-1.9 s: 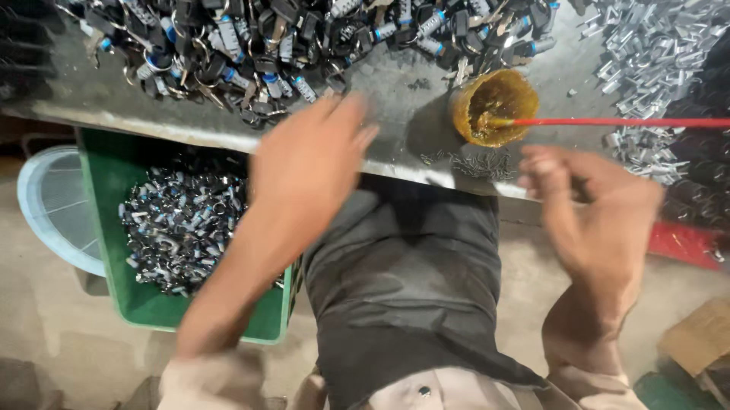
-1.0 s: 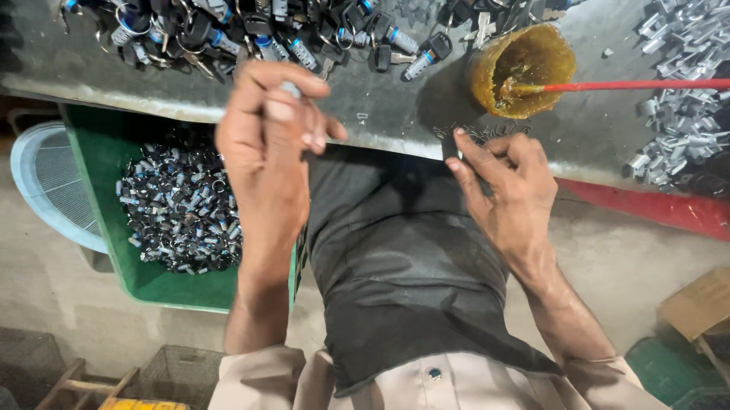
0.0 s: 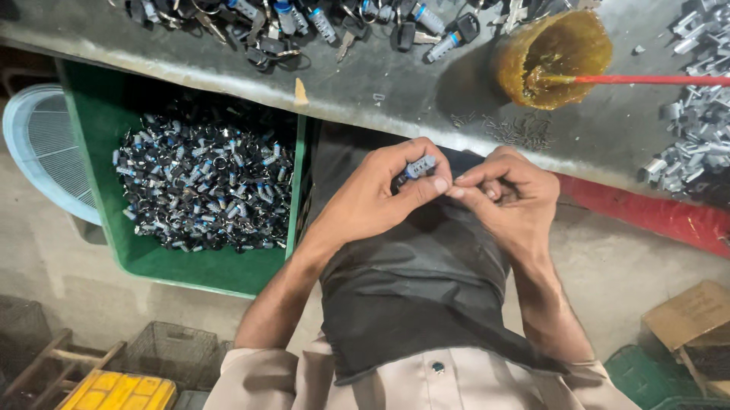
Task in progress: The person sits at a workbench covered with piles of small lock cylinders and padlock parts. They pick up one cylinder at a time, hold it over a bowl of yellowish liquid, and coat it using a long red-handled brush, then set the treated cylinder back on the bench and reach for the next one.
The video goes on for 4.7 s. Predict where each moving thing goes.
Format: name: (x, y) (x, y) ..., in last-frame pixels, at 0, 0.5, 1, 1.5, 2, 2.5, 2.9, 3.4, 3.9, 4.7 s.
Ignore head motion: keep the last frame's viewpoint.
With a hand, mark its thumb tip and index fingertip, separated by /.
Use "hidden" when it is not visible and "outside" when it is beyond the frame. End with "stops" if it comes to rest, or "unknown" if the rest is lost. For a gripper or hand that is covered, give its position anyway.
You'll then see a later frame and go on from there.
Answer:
long red-handled brush: (641, 80) (641, 80) (641, 80) (641, 80) (641, 80) (663, 133) (678, 131) (643, 135) stops
grey lock cylinder with keys: (449, 42) (449, 42) (449, 42) (449, 42) (449, 42) (449, 42) (449, 42) (449, 42) (441, 62) (442, 167)
grey lock cylinder with keys: (417, 169) (429, 131) (429, 119) (438, 162) (458, 166) (492, 92) (507, 108) hidden hidden hidden
left hand: (443, 181)/(443, 179) (449, 137)/(435, 135) (437, 120)/(433, 106) (434, 172)/(445, 153) (437, 180)/(450, 155) (466, 102)/(482, 100) (474, 119)/(491, 116) (261, 185)/(262, 169) (441, 81)/(426, 58) (433, 178)/(446, 157)
right hand: (453, 190)/(468, 180) (446, 158)/(456, 147) (462, 152)/(474, 148) (449, 171)/(465, 165) (552, 161)/(576, 131) (716, 137)/(713, 131) (710, 138)/(701, 136) (422, 168)/(422, 131) (478, 184)/(482, 187) (456, 177)/(473, 171)

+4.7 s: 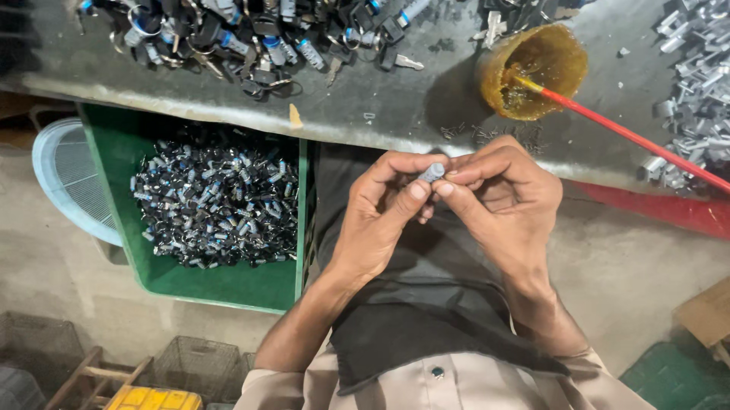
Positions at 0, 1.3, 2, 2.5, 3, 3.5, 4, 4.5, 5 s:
long red-handled brush: (625, 133) (644, 141) (630, 127) (630, 127) (630, 127) (630, 127) (654, 127) (629, 127) (629, 127)
grey lock cylinder with keys: (430, 175) (484, 109) hidden hidden hidden hidden hidden hidden hidden
grey lock cylinder with keys: (407, 16) (407, 16) (407, 16) (350, 114) (430, 177) (444, 199) (476, 99) (405, 178) hidden
left hand: (420, 186)/(433, 165) (455, 116)/(474, 111) (320, 142)/(318, 129) (349, 122)/(361, 118) (423, 184)/(436, 167) (433, 200)/(455, 186) (452, 106)/(469, 101) (398, 164)/(432, 135) (478, 21)/(453, 7)
right hand: (443, 184)/(459, 178) (676, 146)/(672, 139) (460, 173)/(470, 134) (464, 173)/(465, 163) (445, 190)/(459, 184) (459, 209)/(492, 170) (695, 137)/(686, 135) (528, 178)/(531, 153) (455, 171)/(467, 136)

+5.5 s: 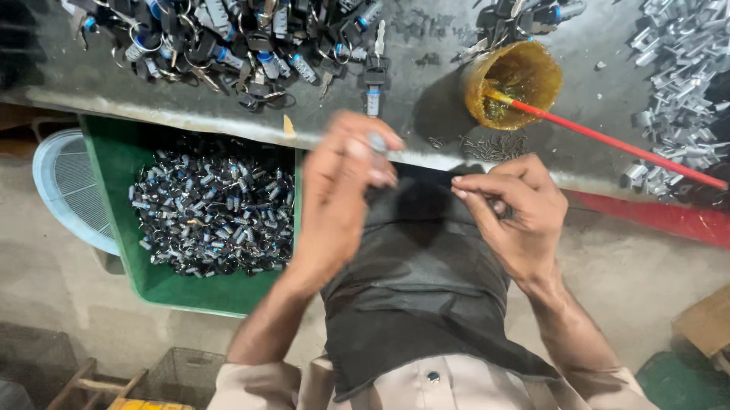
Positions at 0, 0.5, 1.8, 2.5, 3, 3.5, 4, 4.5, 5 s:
grey lock cylinder with keys: (376, 143) (433, 183) (348, 223) hidden hidden hidden hidden hidden hidden
grey lock cylinder with keys: (374, 93) (374, 93) (374, 93) (329, 127) (425, 194) (431, 208) (433, 212) (426, 211) (435, 220)
left hand: (363, 135)/(391, 147) (425, 198)/(437, 179) (352, 232)/(359, 202) (341, 130)/(328, 124) (419, 203)/(432, 187) (419, 213)/(436, 202) (427, 220)/(437, 200) (416, 220)/(427, 205) (423, 224)/(436, 210)
right hand: (461, 191)/(464, 183) (444, 191)/(458, 185) (504, 192)/(509, 167) (452, 182)/(459, 158) (442, 208)/(455, 204) (438, 221)/(460, 200) (436, 222)/(450, 217) (436, 222)/(452, 221) (443, 227)/(466, 224)

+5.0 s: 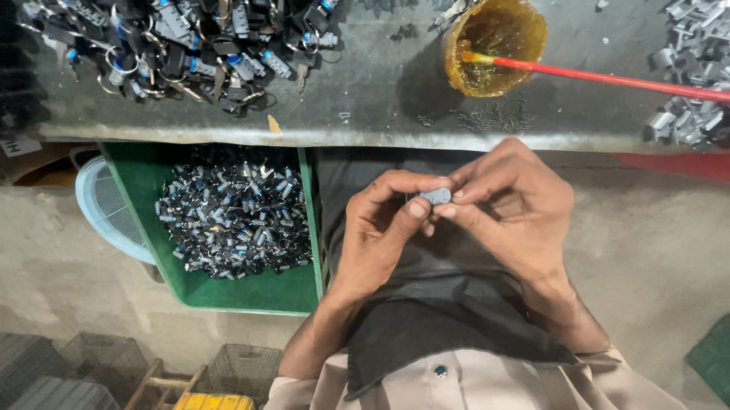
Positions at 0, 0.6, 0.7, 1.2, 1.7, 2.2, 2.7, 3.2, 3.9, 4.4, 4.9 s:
long red-handled brush: (599, 77) (598, 86) (626, 83) (641, 98) (599, 35) stops
grey lock cylinder with keys: (435, 197) (432, 149) (437, 114) (433, 113) hidden hidden hidden hidden hidden hidden hidden
grey lock cylinder with keys: hidden hidden hidden hidden hidden (344, 65) (408, 171) (400, 173) (403, 134) (411, 159) (420, 168)
left hand: (422, 203)/(435, 186) (418, 161)/(421, 141) (417, 126)/(428, 112) (406, 116)/(429, 103) (346, 12)/outside (347, 67)/(332, 49) (432, 174)/(433, 165) (430, 178)/(426, 170) (417, 129)/(406, 131) (403, 172)/(412, 152) (410, 176)/(424, 159)
right hand: (445, 204)/(468, 198) (596, 87)/(608, 81) (620, 72)/(632, 65) (671, 90)/(678, 87) (493, 138)/(489, 118) (448, 155)/(445, 115) (475, 169)/(481, 157) (469, 173)/(477, 162) (441, 141)/(444, 137) (428, 166)/(441, 159) (434, 175)/(449, 167)

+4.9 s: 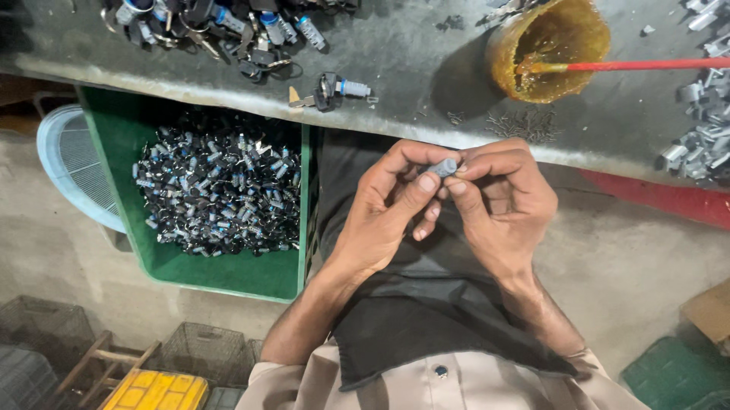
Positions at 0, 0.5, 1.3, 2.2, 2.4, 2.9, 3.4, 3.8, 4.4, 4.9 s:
long red-handled brush: (631, 65) (631, 65) (712, 106) (648, 86) (648, 86) (648, 86) (681, 107) (681, 123) (653, 83) (653, 83)
grey lock cylinder with keys: (443, 170) (449, 177) (497, 107) hidden hidden hidden hidden hidden hidden hidden
grey lock cylinder with keys: (347, 89) (347, 89) (347, 89) (399, 165) (419, 163) (441, 184) (492, 89) (477, 121) hidden hidden
left hand: (434, 176)/(448, 161) (435, 182)/(454, 169) (468, 98)/(499, 97) (392, 177)/(403, 161) (415, 175)/(427, 151) (426, 181)/(449, 172) (463, 103)/(482, 98) (471, 124)/(485, 118) outside (350, 121)/(341, 104)
right hand: (454, 179)/(471, 173) (458, 183)/(496, 154) outside (442, 171)/(450, 159) (435, 182)/(448, 170) (460, 191)/(503, 155) (721, 111)/(723, 107) outside (509, 178)/(514, 154) (480, 160)/(481, 132)

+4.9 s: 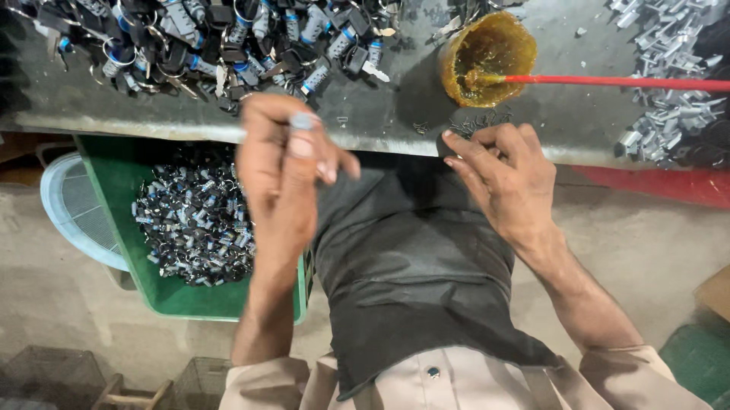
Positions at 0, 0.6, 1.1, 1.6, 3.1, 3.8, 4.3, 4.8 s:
long red-handled brush: (602, 82) (602, 82) (602, 82) (602, 82) (613, 115) (587, 81) stops
grey lock cylinder with keys: (302, 123) (398, 176) (388, 129) (401, 167) (447, 108) hidden hidden hidden
grey lock cylinder with keys: hidden hidden hidden hidden hidden hidden (299, 76) (410, 164)
left hand: (317, 142)/(307, 127) (428, 187)/(427, 182) (396, 127)/(385, 116) (393, 182)/(401, 160) (419, 119)/(438, 114) (289, 159)/(277, 141) (288, 74)/(283, 69) (392, 163)/(417, 154)
right hand: (453, 165)/(448, 139) (443, 189)/(453, 177) (425, 148)/(436, 146) (415, 177)/(427, 170) (658, 126)/(661, 122) (405, 161)/(396, 131) (453, 168)/(456, 172) (426, 177)/(437, 168)

